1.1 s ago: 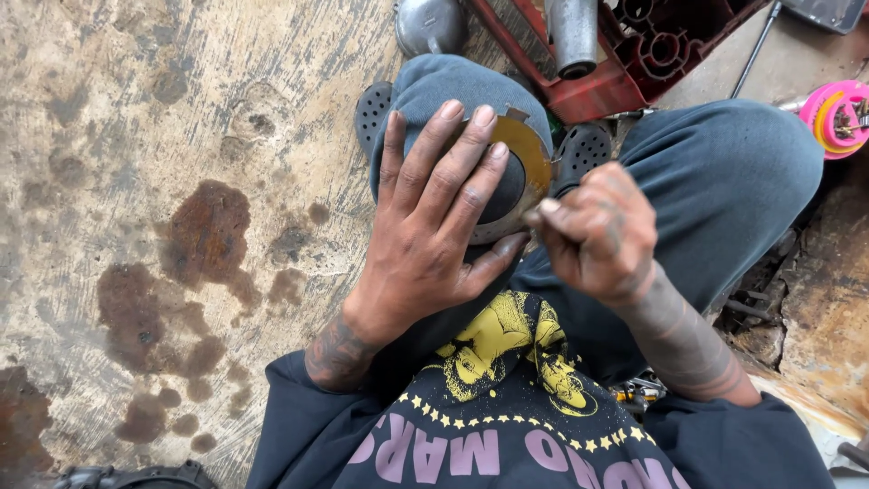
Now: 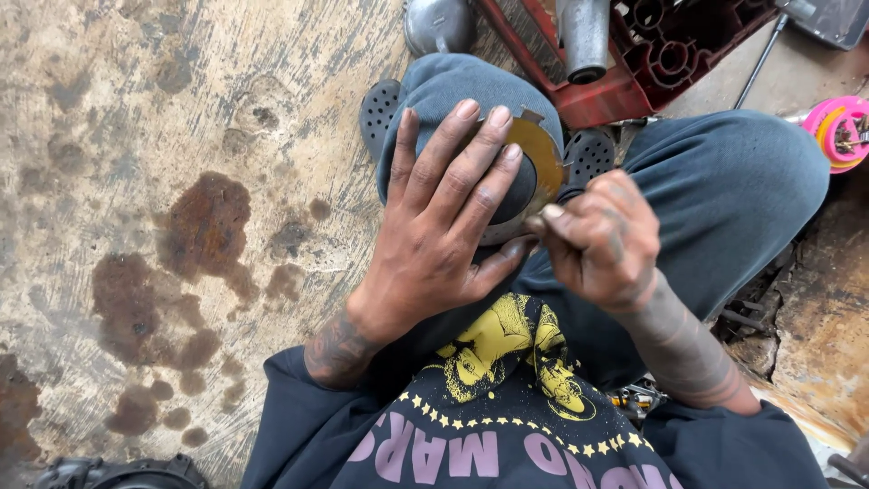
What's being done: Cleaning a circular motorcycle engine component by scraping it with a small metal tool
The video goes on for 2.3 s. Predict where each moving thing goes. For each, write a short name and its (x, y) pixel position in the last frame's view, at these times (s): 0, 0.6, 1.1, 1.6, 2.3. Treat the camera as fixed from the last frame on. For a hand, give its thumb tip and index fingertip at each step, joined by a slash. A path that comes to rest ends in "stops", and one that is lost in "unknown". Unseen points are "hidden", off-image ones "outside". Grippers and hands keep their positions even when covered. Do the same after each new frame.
small thin metal scraper: (535, 217) (555, 192) (553, 189) (649, 164) (661, 199)
left hand: (537, 232)/(519, 155) (543, 236)/(522, 154) (543, 237)/(520, 152) (520, 236)/(533, 135) (517, 239)/(520, 141)
right hand: (538, 221)/(553, 217) (556, 195)/(580, 197) (554, 192)/(578, 194) (666, 158)/(687, 154) (677, 187)/(698, 168)

